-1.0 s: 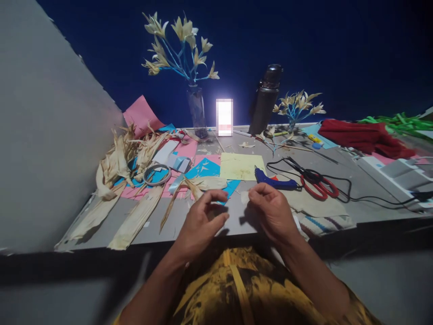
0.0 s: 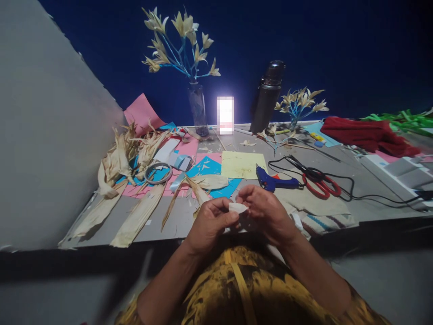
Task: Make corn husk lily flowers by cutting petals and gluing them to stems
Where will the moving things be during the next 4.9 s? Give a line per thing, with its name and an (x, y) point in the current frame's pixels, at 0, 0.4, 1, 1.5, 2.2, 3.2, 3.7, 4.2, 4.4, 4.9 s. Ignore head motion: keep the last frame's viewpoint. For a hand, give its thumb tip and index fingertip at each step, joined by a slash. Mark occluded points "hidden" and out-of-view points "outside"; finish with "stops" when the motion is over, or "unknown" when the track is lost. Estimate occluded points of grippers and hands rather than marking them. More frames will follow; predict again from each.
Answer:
small corn husk petal: (237, 208) (233, 209) (234, 211) (231, 210) (230, 217) (223, 206) (221, 203) (223, 200) stops
left hand: (239, 214)/(234, 214) (238, 211)/(232, 214) (232, 209)/(228, 216) (229, 207)/(225, 215) (229, 213)/(223, 219) (224, 200)/(220, 206) (223, 199)/(219, 207) (225, 203)/(223, 206) (231, 207)/(226, 210) (231, 207)/(227, 211)
right hand: (251, 196)/(242, 197) (236, 210)/(238, 207) (245, 197)/(240, 201) (248, 196)/(241, 201) (236, 212)/(236, 210) (235, 206)/(238, 207) (238, 206)/(241, 205) (229, 203)/(230, 212) (230, 205)/(232, 213) (230, 210)/(232, 218)

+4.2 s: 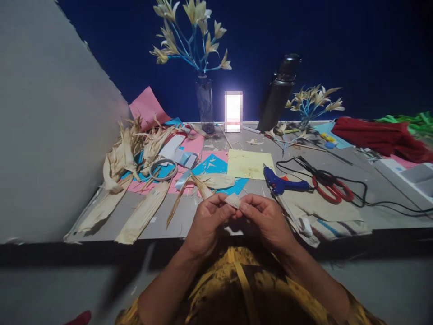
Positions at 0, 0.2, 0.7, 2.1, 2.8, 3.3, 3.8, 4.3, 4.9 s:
small corn husk petal: (233, 201) (234, 202) (235, 204) (239, 229) (241, 222) (244, 215) (253, 223) (253, 224) (233, 208)
left hand: (235, 205)/(232, 207) (241, 209)/(235, 211) (242, 209)/(236, 212) (241, 214)/(238, 224) (234, 214)/(229, 226) (248, 224)/(241, 227) (253, 227)/(248, 235) (254, 224)/(249, 225) (234, 219)/(226, 217)
right hand: (240, 205)/(239, 214) (240, 207)/(242, 215) (240, 212)/(242, 220) (246, 235)/(252, 237) (248, 230)/(252, 234) (248, 229)/(249, 231) (255, 228)/(258, 219) (256, 211)/(257, 206) (314, 196)/(314, 201)

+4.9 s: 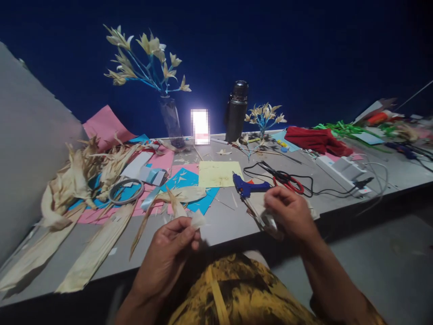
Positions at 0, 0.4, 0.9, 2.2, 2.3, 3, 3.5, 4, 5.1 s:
small corn husk petal: (198, 219) (187, 218) (187, 212) (204, 245) (203, 243) (195, 240) (198, 235) (198, 233) (192, 204)
black-handled scissors: (275, 176) (276, 174) (292, 173) (243, 245) (242, 244) (234, 242) (233, 238) (235, 238) (212, 230)
left hand: (198, 230)/(193, 230) (190, 228)/(180, 225) (189, 221)/(183, 222) (206, 252)/(201, 245) (205, 249)/(199, 243) (195, 243)/(189, 241) (195, 240)/(192, 236) (196, 235)/(194, 233) (190, 213)/(186, 215)
right hand: (268, 195)/(269, 200) (287, 176)/(286, 176) (287, 171)/(291, 176) (256, 284)/(257, 272) (254, 283)/(257, 270) (244, 277)/(256, 259) (242, 270)/(251, 259) (242, 273)/(258, 253) (206, 251)/(209, 257)

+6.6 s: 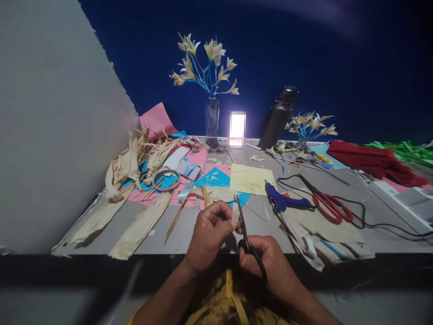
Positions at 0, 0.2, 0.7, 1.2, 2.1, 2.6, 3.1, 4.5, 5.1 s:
small corn husk petal: (235, 215) (236, 215) (230, 218) (253, 229) (245, 203) (246, 202) (242, 219) (248, 234) (247, 233)
black-handled scissors: (245, 236) (245, 236) (258, 240) (281, 204) (247, 226) (247, 226) (268, 238) (281, 255) (279, 254)
left hand: (238, 223)/(230, 224) (238, 224)/(231, 224) (233, 230)/(227, 227) (252, 238)/(246, 235) (246, 209)/(240, 213) (246, 210)/(240, 215) (241, 222)/(234, 224) (243, 238)/(240, 232) (243, 235)/(240, 230)
right hand: (234, 258)/(247, 267) (236, 264)/(251, 270) (268, 264)/(260, 278) (255, 228)/(257, 220) (234, 242)/(238, 250) (233, 245)/(239, 256) (281, 262)/(269, 274) (299, 299)/(300, 292) (290, 295)/(302, 288)

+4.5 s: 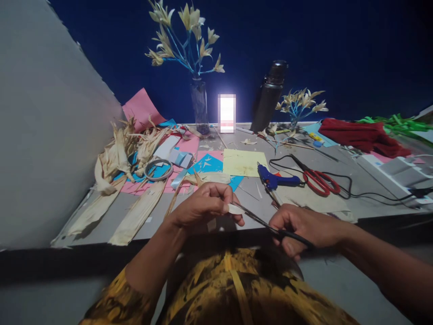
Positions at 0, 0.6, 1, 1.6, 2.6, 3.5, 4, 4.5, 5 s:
small corn husk petal: (235, 209) (235, 209) (233, 208) (233, 209) (233, 212) (238, 198) (230, 199) (217, 190) (242, 200)
black-handled scissors: (269, 227) (267, 226) (268, 227) (267, 229) (263, 231) (270, 184) (260, 183) (254, 168) (280, 171)
left hand: (231, 213)/(228, 209) (231, 211)/(228, 207) (230, 209)/(228, 207) (229, 209)/(226, 208) (233, 213)/(227, 214) (237, 203)/(233, 206) (231, 199)/(228, 205) (213, 190)/(214, 191) (243, 199)/(239, 205)
right hand: (283, 260)/(286, 255) (276, 258)/(288, 252) (277, 259)/(293, 254) (271, 257)/(289, 255) (269, 260)/(284, 257) (235, 201)/(241, 194) (233, 203)/(239, 198) (228, 189)/(236, 188) (247, 192)/(250, 190)

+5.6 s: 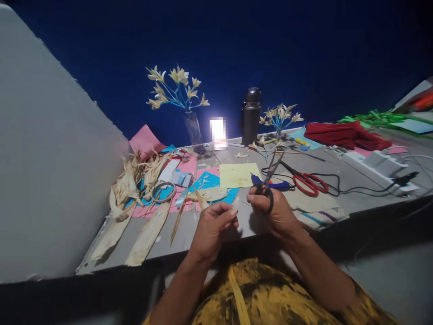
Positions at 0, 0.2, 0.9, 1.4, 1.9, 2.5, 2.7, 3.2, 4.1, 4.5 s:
small corn husk petal: (235, 204) (231, 198) (253, 205) (250, 211) (229, 192) (246, 195) (249, 202) (244, 213) (243, 213) (240, 212)
black-handled scissors: (267, 180) (259, 184) (241, 200) (240, 206) (298, 169) (294, 166) stops
left hand: (239, 210)/(233, 214) (234, 204)/(230, 209) (252, 210)/(249, 214) (252, 216)/(245, 221) (229, 196)/(226, 201) (246, 199)/(242, 204) (251, 206)/(244, 210) (244, 216)/(239, 219) (244, 218)/(239, 221) (242, 215)/(237, 220)
right hand: (245, 198)/(249, 198) (242, 203)/(245, 204) (247, 214)/(243, 215) (250, 237)/(249, 230) (302, 172)/(305, 176) (278, 180)/(279, 176) (251, 212)/(251, 195) (253, 207)/(247, 199) (243, 217)/(243, 207) (239, 213)/(237, 199)

